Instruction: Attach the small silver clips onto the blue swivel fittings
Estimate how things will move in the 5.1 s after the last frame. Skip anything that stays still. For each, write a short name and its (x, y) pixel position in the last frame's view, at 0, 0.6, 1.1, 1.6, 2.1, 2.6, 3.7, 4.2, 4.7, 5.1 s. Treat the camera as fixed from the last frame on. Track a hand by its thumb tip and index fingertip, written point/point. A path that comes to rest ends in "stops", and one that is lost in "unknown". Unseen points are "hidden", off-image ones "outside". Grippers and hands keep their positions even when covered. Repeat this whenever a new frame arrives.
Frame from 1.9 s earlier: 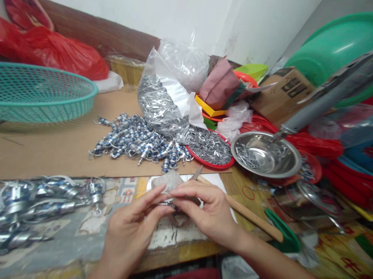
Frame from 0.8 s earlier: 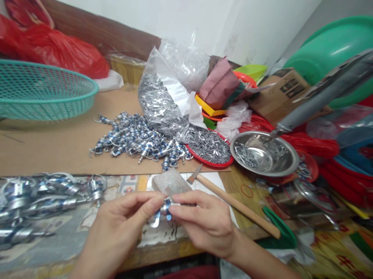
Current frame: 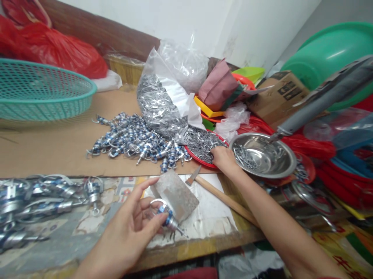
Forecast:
blue and silver swivel fitting: (168, 217) (168, 215) (167, 215) (167, 215) (165, 212) (167, 214) (168, 214) (167, 214) (167, 213) (164, 210)
wooden-handled hammer: (231, 203) (231, 203) (231, 203) (231, 203) (231, 203) (231, 203) (231, 201) (230, 211) stops
small silver clip: hidden hidden hidden hidden hidden (169, 194) (174, 202) (174, 202) (189, 187) hidden
left hand: (170, 207)/(160, 181) (166, 207)/(165, 205) (165, 212)/(166, 201) (164, 205)/(154, 193) stops
right hand: (207, 153)/(210, 148) (179, 190)/(181, 188) (167, 208)/(162, 210) (168, 202)/(166, 207) (170, 201)/(167, 204) (172, 196)/(165, 203) (216, 196)/(213, 192) (199, 198)/(201, 176) (192, 191)/(186, 190) (178, 214)/(165, 215)

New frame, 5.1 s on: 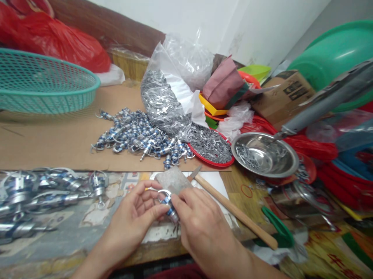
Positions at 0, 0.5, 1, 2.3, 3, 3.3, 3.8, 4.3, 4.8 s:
blue and silver swivel fitting: (169, 205) (172, 207) (171, 209) (180, 208) (172, 199) (174, 204) (175, 201) (170, 200) (172, 210)
wooden-handled hammer: (232, 208) (232, 208) (238, 206) (224, 193) stops
small silver clip: hidden hidden hidden (213, 151) (176, 201) (177, 201) hidden hidden hidden
left hand: (170, 202)/(161, 188) (170, 203)/(161, 188) (170, 201)/(160, 187) (173, 206)/(179, 206) (172, 205)/(178, 191) (175, 205)/(183, 196) (172, 200)/(175, 203) (174, 208)/(171, 184) (176, 211)/(169, 177)
right hand: (183, 210)/(170, 210) (210, 195)/(196, 177) (228, 207)/(221, 186) (211, 149)/(211, 151) (181, 201)/(175, 189) (183, 201)/(182, 185) (191, 219)/(177, 213) (182, 213)/(170, 205) (206, 152)/(207, 149)

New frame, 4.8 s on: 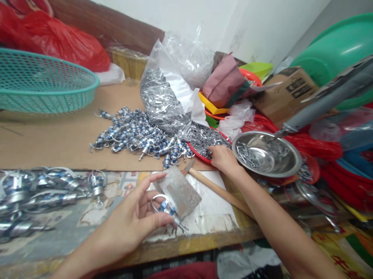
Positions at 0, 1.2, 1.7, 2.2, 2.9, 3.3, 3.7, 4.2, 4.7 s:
blue and silver swivel fitting: (170, 210) (166, 202) (169, 208) (170, 209) (175, 206) (176, 205) (168, 199) (174, 204) (168, 201)
wooden-handled hammer: (222, 192) (222, 192) (227, 195) (236, 209) (220, 194) stops
left hand: (173, 212)/(167, 176) (170, 207)/(163, 176) (172, 210)/(163, 176) (173, 208)/(163, 176) (171, 199)/(173, 204) (168, 205)/(174, 206) (171, 201)/(170, 185) (168, 201)/(170, 208) (173, 207)/(163, 178)
right hand: (206, 151)/(207, 148) (174, 229)/(160, 215) (210, 185)/(208, 181) (226, 213)/(205, 194) (212, 151)/(209, 149) (211, 147)/(210, 149) (174, 201)/(168, 206) (188, 222)/(174, 217) (177, 210)/(173, 208)

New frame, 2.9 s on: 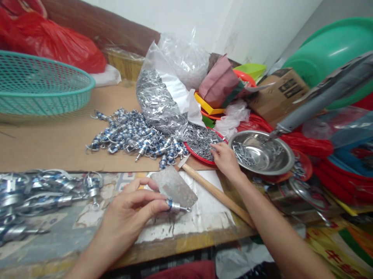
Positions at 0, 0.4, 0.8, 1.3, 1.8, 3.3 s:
blue and silver swivel fitting: (172, 206) (172, 205) (165, 199) (171, 204) (165, 201) (165, 208)
left hand: (167, 199)/(169, 204) (165, 204)/(170, 206) (168, 201)/(167, 185) (164, 201)/(167, 207) (170, 206)/(160, 178) (166, 205)/(161, 176)
right hand: (209, 151)/(206, 149) (207, 147)/(206, 149) (170, 201)/(165, 206) (184, 220)/(171, 216) (173, 209)/(169, 207) (174, 186)/(169, 185)

